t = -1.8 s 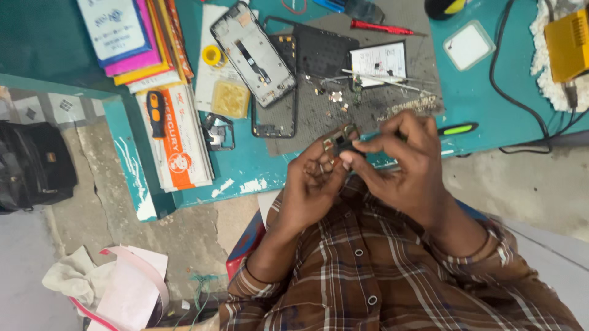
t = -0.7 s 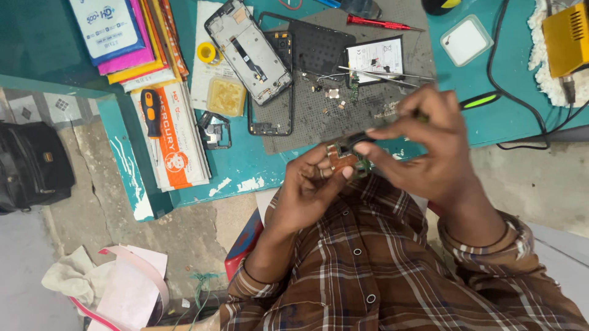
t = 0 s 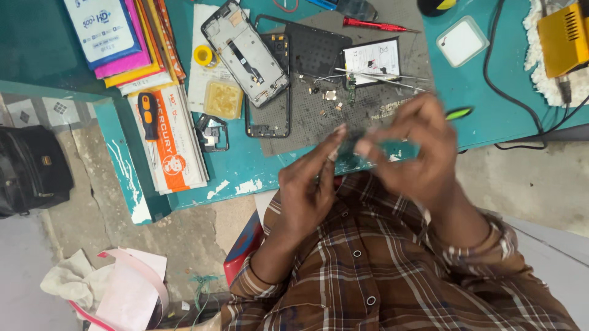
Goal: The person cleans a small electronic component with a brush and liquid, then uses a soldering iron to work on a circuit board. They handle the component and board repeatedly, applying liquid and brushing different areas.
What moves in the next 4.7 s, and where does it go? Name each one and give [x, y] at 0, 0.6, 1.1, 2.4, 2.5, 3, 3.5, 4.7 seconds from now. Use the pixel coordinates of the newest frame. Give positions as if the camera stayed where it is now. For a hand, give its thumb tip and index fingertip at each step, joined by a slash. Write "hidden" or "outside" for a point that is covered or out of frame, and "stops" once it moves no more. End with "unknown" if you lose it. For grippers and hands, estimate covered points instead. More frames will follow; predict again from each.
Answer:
green and black toothbrush: [412, 126] [411, 119] [396, 131] [394, 135] [409, 119] [415, 104] [409, 133] [420, 128]
phone motherboard with copper shield: [335, 153] [326, 141] [321, 141] [308, 134] [313, 133] [336, 146] [321, 141] [324, 150]
left hand: [332, 157]/[340, 131] [331, 151]/[331, 136] [332, 152]/[327, 130] [316, 141]/[311, 117] [317, 141]/[310, 115] [336, 156]/[335, 141] [325, 144]/[319, 125] [327, 153]/[322, 131]
right hand: [358, 151]/[375, 139] [352, 140]/[371, 128] [344, 144]/[360, 134] [339, 153]/[358, 143] [350, 132]/[366, 122] [360, 132]/[375, 93] [372, 145]/[367, 121] [372, 135]/[408, 104]

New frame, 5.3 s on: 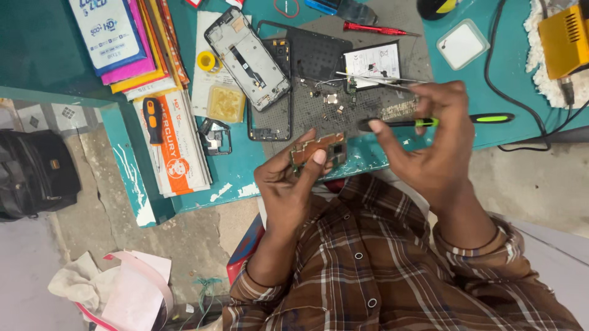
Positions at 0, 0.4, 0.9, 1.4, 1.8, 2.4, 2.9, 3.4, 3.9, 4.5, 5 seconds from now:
green and black toothbrush: [431, 121] [403, 150] [428, 143] [385, 137] [403, 117] [425, 106] [447, 121] [445, 124] [398, 134] [398, 137] [427, 92]
phone motherboard with copper shield: [318, 152] [315, 149] [308, 142] [335, 140] [336, 154] [343, 161] [330, 149] [332, 145] [332, 152] [325, 149] [311, 142]
left hand: [319, 153]/[313, 133] [314, 147]/[315, 136] [322, 146]/[319, 138] [342, 154]/[342, 125] [349, 160]/[359, 139] [347, 172]/[353, 138] [334, 152]/[326, 145] [337, 147]/[341, 131] [344, 158]/[346, 133] [332, 151]/[334, 130] [312, 137]/[313, 116]
right hand: [370, 125]/[412, 91] [349, 164]/[377, 132] [386, 146]/[419, 118] [338, 145]/[364, 116] [349, 150]/[373, 104] [366, 129]/[404, 76] [391, 144]/[424, 89] [391, 137]/[432, 96] [349, 150]/[366, 106] [356, 141]/[380, 107] [390, 80]/[416, 64]

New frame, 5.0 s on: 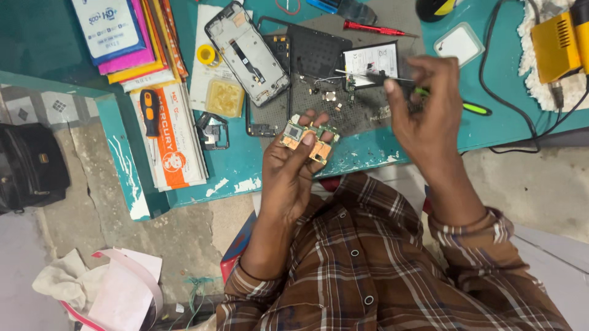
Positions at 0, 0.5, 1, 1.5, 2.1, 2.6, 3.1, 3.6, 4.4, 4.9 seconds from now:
green and black toothbrush: [423, 93] [403, 90] stops
phone motherboard with copper shield: [308, 141] [329, 142] [346, 124] [347, 128] [340, 140] [353, 150] [368, 131] [362, 122] stops
small green circuit board: [351, 96] [351, 96] [351, 96] [351, 96] [351, 96] [351, 96] [351, 96] [351, 96] [349, 109] [344, 137]
left hand: [309, 135]/[311, 115] [316, 140]/[293, 142] [291, 134]/[296, 126] [312, 148]/[307, 125] [319, 156]/[316, 136] [308, 158]/[314, 161] [304, 164]/[308, 161] [310, 170]/[306, 162] [311, 172]/[307, 165] [339, 153]/[336, 130]
right hand: [387, 81]/[413, 66] [368, 130]/[354, 117] [362, 144]/[361, 132] [363, 146]/[363, 132] [358, 155]/[366, 156] [372, 158]/[383, 157] [390, 145]/[391, 140] [386, 124]/[389, 119] [352, 114]/[357, 110] [357, 147]/[355, 141]

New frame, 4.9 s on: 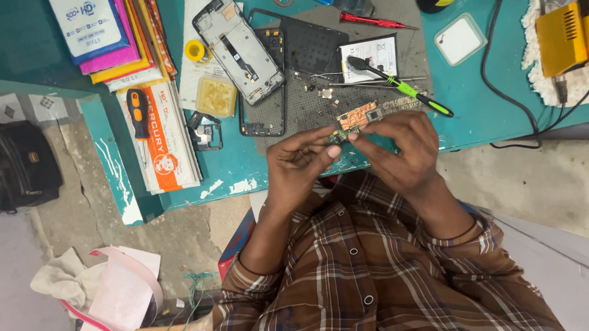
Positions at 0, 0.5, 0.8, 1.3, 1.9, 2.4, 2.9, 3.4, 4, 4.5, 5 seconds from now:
small green circuit board: [341, 137] [347, 137] [351, 136] [342, 153] [312, 156] [310, 167] [306, 161] [307, 161] [319, 143] [335, 127] [347, 131]
clear spray bottle: hidden hidden hidden hidden hidden hidden [578, 28] [529, 126] [527, 118] [437, 172] [384, 165]
left hand: [336, 149]/[333, 126] [337, 151]/[332, 132] [336, 149]/[337, 135] [332, 165]/[333, 141] [314, 161]/[308, 146] [309, 164]/[306, 148] [305, 162]/[289, 134] [302, 164]/[297, 145] [314, 151]/[308, 132] [327, 135]/[314, 116] [342, 137]/[327, 115]
right hand: [354, 144]/[353, 137] [359, 138]/[363, 125] [364, 138]/[365, 124] [351, 154]/[346, 138] [558, 2]/outside outside outside outside/[584, 106] [503, 120]/[580, 87] [417, 196]/[441, 144] [377, 189]/[375, 134]

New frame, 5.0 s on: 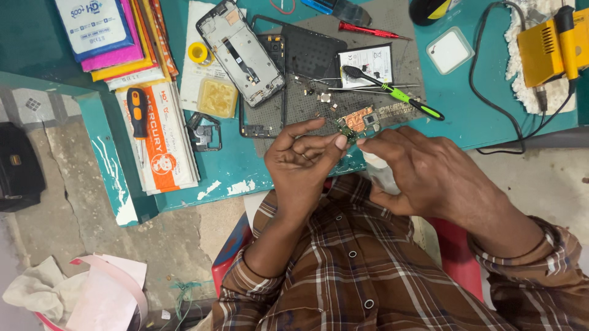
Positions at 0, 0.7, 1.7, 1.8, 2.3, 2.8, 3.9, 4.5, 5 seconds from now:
small green circuit board: [346, 132] [353, 137] [314, 121] [317, 120] [339, 127] [347, 132] [344, 146] [297, 148] [283, 155]
clear spray bottle: [379, 168] [386, 161] [386, 166] [375, 164] [369, 161] [369, 159] [378, 171] [522, 113] [509, 56]
left hand: [338, 141]/[323, 120] [345, 146]/[329, 124] [313, 127]/[302, 112] [313, 129]/[291, 105] [334, 134]/[302, 100] [344, 138]/[320, 113] [333, 159]/[329, 161] [294, 157]/[287, 155] [280, 161]/[270, 149]
right hand: [372, 193]/[371, 138] [376, 182]/[382, 124] [372, 183]/[381, 130] [365, 182]/[370, 130] [364, 175]/[369, 129] [365, 172]/[371, 127] [370, 197]/[378, 134] [473, 135]/[538, 89] [501, 64]/[551, 33]

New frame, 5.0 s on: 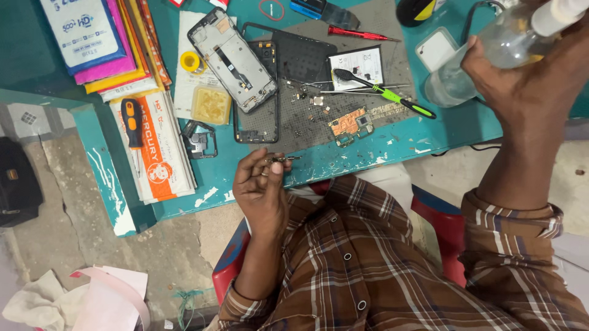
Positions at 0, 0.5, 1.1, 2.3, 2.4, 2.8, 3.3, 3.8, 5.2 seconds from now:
green and black toothbrush: [386, 93] [386, 93] [386, 93] [350, 153] [353, 153] [353, 156] [344, 159] [348, 171] [344, 165]
small green circuit board: [280, 159] [282, 156] [283, 155] [307, 135] [309, 132] [319, 136] [323, 136] [307, 132] [314, 150]
clear spray bottle: [497, 53] [497, 69] [494, 71] [489, 68] stops
left hand: [277, 166]/[266, 153] [276, 166]/[271, 158] [275, 170]/[272, 158] [312, 142]/[307, 126] [313, 142]/[309, 125] [317, 145]/[313, 125] [320, 141]/[316, 122] [309, 146]/[305, 128] [304, 149]/[300, 131]
right hand: [490, 61]/[536, 30] [471, 80]/[542, 39] [465, 80]/[545, 48] [348, 162]/[328, 137] [345, 163]/[326, 138] [352, 161]/[335, 129] [353, 164]/[336, 132] [355, 179]/[330, 142] [352, 182]/[330, 145]

